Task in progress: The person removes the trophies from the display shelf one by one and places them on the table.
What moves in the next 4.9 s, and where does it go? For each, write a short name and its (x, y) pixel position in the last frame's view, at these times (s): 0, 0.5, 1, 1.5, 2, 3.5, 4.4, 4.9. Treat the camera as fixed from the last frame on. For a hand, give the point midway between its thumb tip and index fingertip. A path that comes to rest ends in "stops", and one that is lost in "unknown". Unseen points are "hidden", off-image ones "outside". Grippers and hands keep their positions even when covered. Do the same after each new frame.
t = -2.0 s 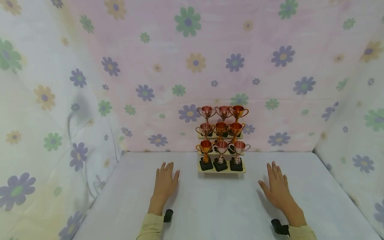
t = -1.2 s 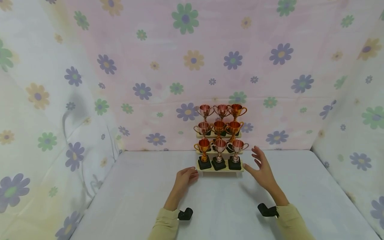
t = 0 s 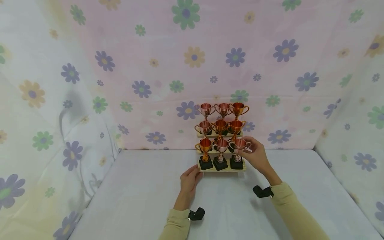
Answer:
rose-gold trophy with black base: (238, 152) (239, 153) (252, 154) (266, 152) (264, 146) (262, 145) stops
right hand: (233, 145) (235, 146) (250, 147) (264, 145) (263, 139) (259, 141) (243, 179) (230, 156)

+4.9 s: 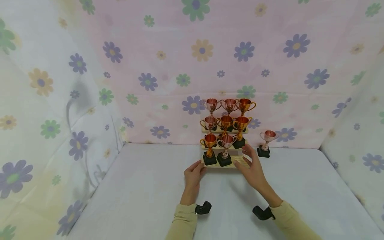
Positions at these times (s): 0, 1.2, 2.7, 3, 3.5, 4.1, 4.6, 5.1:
rose-gold trophy with black base: (226, 149) (225, 149) (269, 160) (279, 159) (290, 150) (287, 146) stops
right hand: (235, 153) (222, 142) (266, 155) (276, 154) (287, 145) (284, 139) (284, 141) (282, 151)

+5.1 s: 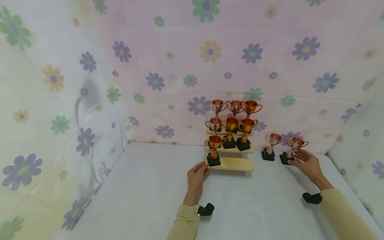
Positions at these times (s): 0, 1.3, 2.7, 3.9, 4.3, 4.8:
gold trophy with black base: (214, 150) (214, 150) (214, 149) (214, 149) (218, 151) (237, 153)
right hand: (288, 155) (233, 160) (213, 145) (211, 144) (214, 145) (233, 149)

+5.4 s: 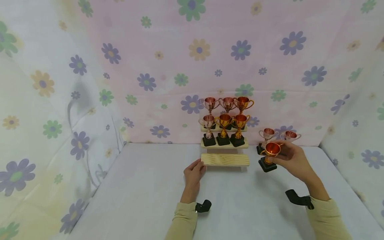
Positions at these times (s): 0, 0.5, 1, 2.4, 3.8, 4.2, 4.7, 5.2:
gold trophy with black base: (271, 156) (299, 155) (308, 149) (307, 145) stops
right hand: (266, 151) (296, 151) (304, 144) (301, 167) (249, 127) (246, 125) (240, 123) (237, 121)

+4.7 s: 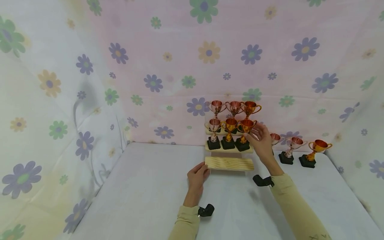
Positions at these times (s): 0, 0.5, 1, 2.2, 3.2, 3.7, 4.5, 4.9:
gold trophy with black base: (245, 134) (245, 134) (248, 137) (277, 164) (275, 160) stops
right hand: (246, 128) (244, 125) (245, 129) (276, 159) (274, 155) (273, 166) (239, 145) (232, 135)

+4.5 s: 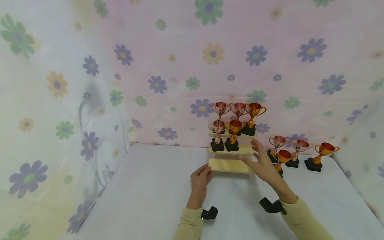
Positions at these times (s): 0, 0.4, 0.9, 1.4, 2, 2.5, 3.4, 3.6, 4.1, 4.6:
gold trophy with black base: (233, 134) (233, 134) (231, 132) (231, 133) (232, 133) (237, 136) (254, 159) (266, 170) (301, 182) (305, 174)
right hand: (243, 147) (236, 136) (229, 134) (230, 130) (230, 125) (233, 127) (252, 153) (263, 164) (299, 176) (305, 167)

